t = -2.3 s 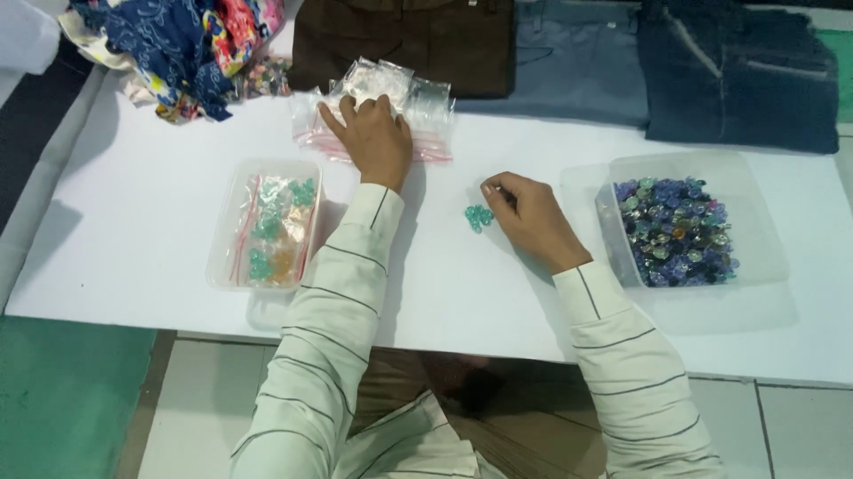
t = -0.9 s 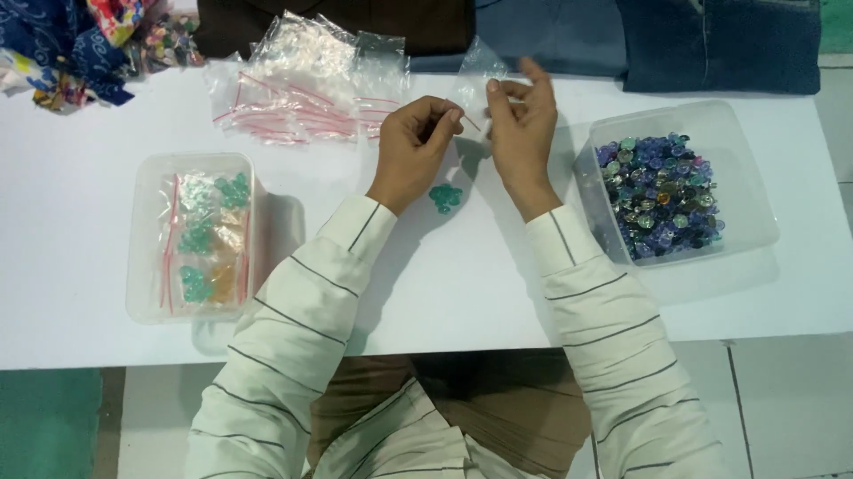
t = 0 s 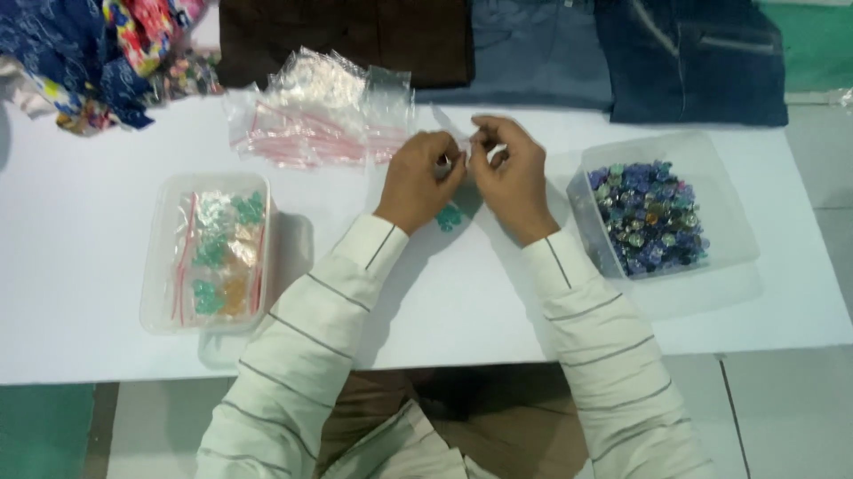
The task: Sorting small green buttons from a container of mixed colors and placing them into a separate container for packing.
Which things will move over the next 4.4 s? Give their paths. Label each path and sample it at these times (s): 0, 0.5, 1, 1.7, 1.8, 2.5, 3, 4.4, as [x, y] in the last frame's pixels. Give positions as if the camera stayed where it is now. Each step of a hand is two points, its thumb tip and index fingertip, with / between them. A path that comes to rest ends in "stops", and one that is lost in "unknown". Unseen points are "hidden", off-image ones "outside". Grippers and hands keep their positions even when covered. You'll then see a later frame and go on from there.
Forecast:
small clear zip bag: [456, 137] [462, 144] [468, 141] [462, 136] [442, 131] [442, 133] [440, 138] [429, 135]
bunch of small green buttons: [449, 217] [449, 217] [449, 217] [449, 217] [449, 217] [452, 219] [451, 217] [435, 227]
left hand: [463, 159]/[454, 157] [460, 140]/[458, 127] [472, 162]/[470, 115] [478, 141]/[462, 108] [461, 133]/[440, 97] [460, 139]/[441, 105] [460, 146]/[442, 114] [448, 139]/[432, 103]
right hand: [477, 147]/[472, 121] [460, 156]/[463, 117] [481, 134]/[476, 119] [489, 118]/[481, 125] [480, 132]/[473, 139] [458, 231]/[455, 211] [462, 231]/[452, 222] [453, 228]/[428, 213]

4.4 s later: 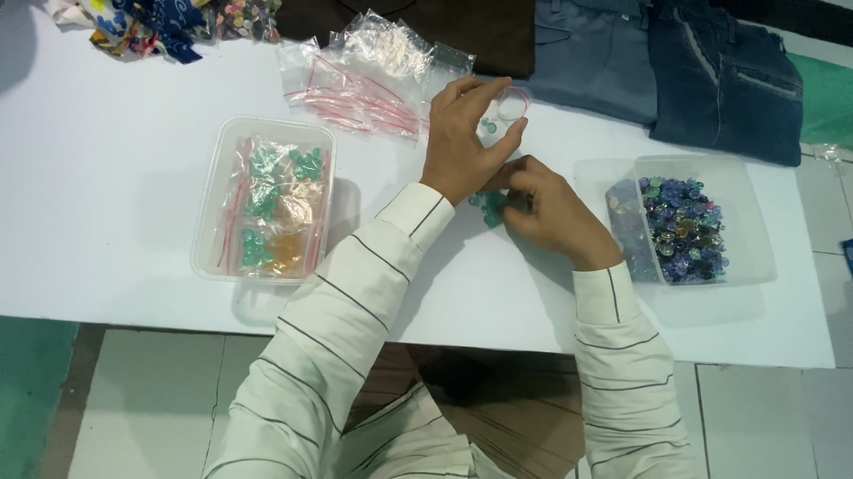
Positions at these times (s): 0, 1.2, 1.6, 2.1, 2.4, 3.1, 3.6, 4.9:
small clear zip bag: [503, 114] [507, 128] [515, 139] [487, 106] [496, 115] [507, 129] [501, 125] [520, 135]
bunch of small green buttons: [490, 206] [489, 210] [489, 210] [489, 210] [487, 199] [501, 143] [496, 141] [508, 152]
left hand: [521, 121]/[511, 83] [526, 136]/[519, 97] [537, 148]/[531, 103] [510, 109]/[495, 70] [518, 122]/[509, 83] [531, 138]/[525, 94] [528, 135]/[519, 92] [537, 156]/[535, 107]
right hand: [505, 210]/[481, 192] [522, 199]/[509, 193] [549, 126]/[544, 116] [498, 186]/[499, 173] [479, 204]/[485, 198] [563, 130]/[557, 127] [509, 185]/[511, 174] [531, 141]/[537, 134]

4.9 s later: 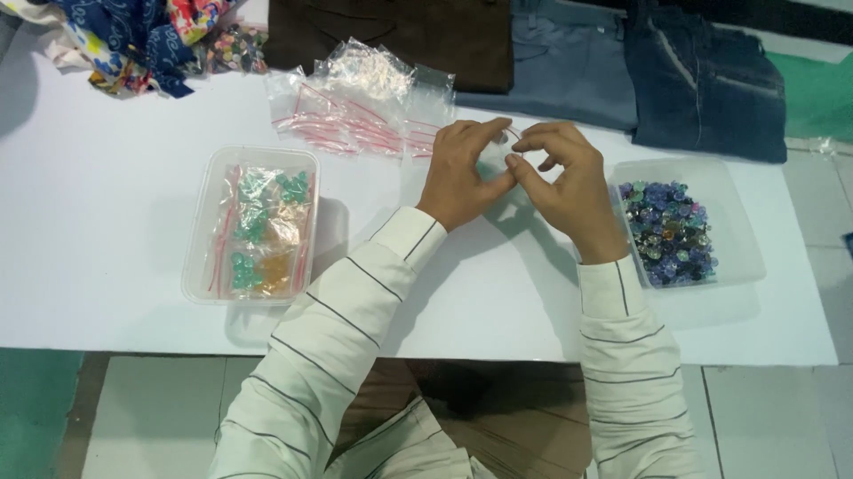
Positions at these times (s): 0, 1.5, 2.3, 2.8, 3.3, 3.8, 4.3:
small clear zip bag: [498, 150] [506, 205] [249, 218] [262, 209] stops
bunch of small green buttons: [485, 168] [506, 228] [256, 227] [270, 212] [286, 217] stops
left hand: [516, 169]/[510, 123] [488, 182]/[486, 179] [213, 220]/[205, 210] [229, 229]/[219, 225] [433, 224]/[434, 208] [464, 229]/[471, 203] [468, 235]/[471, 208]
right hand: [506, 156]/[512, 148] [519, 204]/[516, 205] [273, 219]/[267, 192] [282, 229]/[284, 221] [446, 204]/[467, 166] [491, 261]/[500, 218] [495, 278]/[515, 237]

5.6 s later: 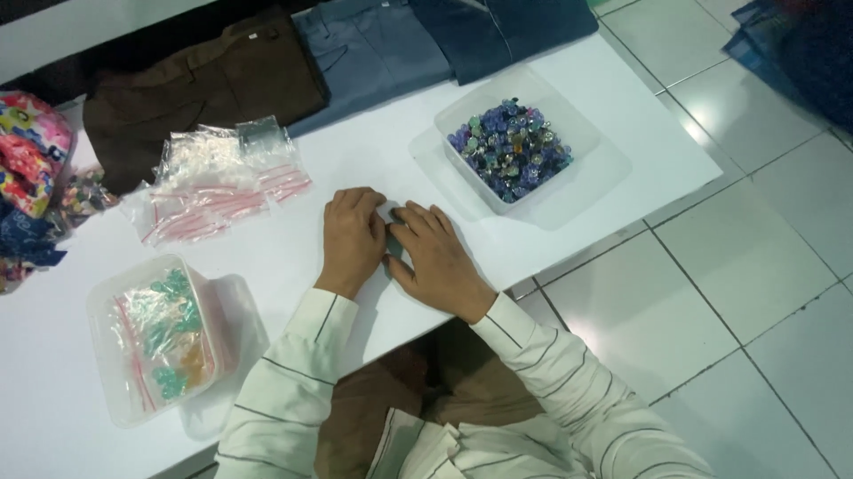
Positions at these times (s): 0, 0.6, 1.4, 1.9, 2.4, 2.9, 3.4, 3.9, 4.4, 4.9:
left hand: [372, 215]/[383, 203] [412, 165]/[423, 144] [442, 145]/[453, 120] [432, 147]/[442, 125] [433, 146]/[443, 128] [445, 150]/[447, 125] [437, 150]/[447, 129] [437, 150]/[448, 130] [439, 150]/[449, 134] [458, 151]/[454, 130]
right hand: [387, 259]/[389, 232] [459, 208]/[443, 183] [531, 119]/[523, 111] [512, 121]/[504, 116] [506, 122]/[495, 108] [479, 126]/[467, 109] [478, 154]/[461, 140] [503, 122]/[498, 114] [510, 123]/[506, 115] [451, 137]/[455, 130]

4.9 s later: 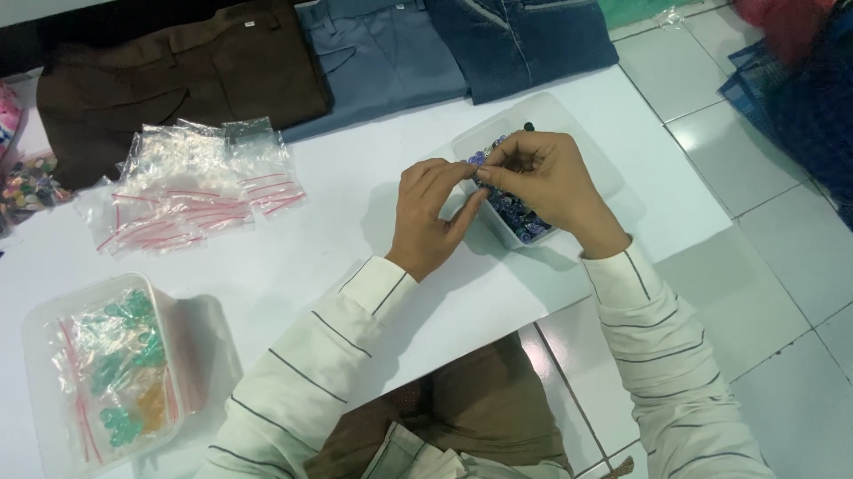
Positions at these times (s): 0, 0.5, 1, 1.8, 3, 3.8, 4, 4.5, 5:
left hand: [481, 190]/[480, 167] [487, 172]/[491, 157] [492, 169]/[499, 156] [488, 171]/[498, 155] [337, 231]/[340, 219] [533, 171]/[532, 164] [517, 171]/[515, 182] [545, 155]/[548, 131] [531, 148]/[534, 136]
right hand: [476, 174]/[481, 167] [528, 171]/[526, 169] [505, 209]/[494, 195] [511, 166]/[503, 154] [360, 231]/[349, 224] [568, 162]/[551, 140] [562, 165]/[547, 154] [554, 141]/[539, 132] [549, 156]/[530, 140]

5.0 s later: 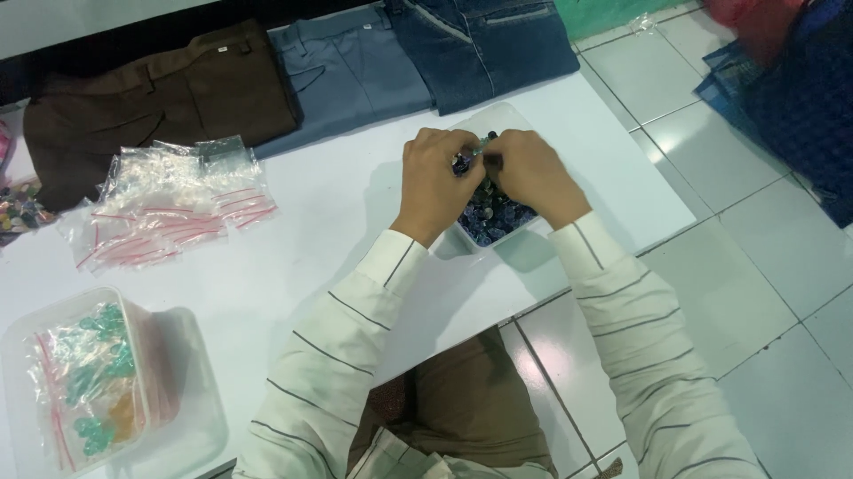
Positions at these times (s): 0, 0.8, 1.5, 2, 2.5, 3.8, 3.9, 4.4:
small green button: [477, 148] [378, 203] [298, 248] [294, 258] [294, 261] [306, 251] stops
small green button: hidden [420, 169] [297, 249] [296, 259] [298, 260] [317, 246] stops
left hand: [478, 159]/[480, 147] [422, 174]/[424, 159] [302, 258]/[301, 244] [299, 269]/[293, 253] [301, 270]/[294, 252] [457, 176]/[475, 161] [454, 177]/[473, 165] [470, 178]/[475, 148]
right hand: [499, 165]/[482, 151] [427, 170]/[418, 161] [309, 251]/[301, 241] [309, 263]/[304, 249] [309, 263]/[304, 250] [521, 182]/[511, 172] [505, 178]/[496, 170] [482, 160]/[480, 145]

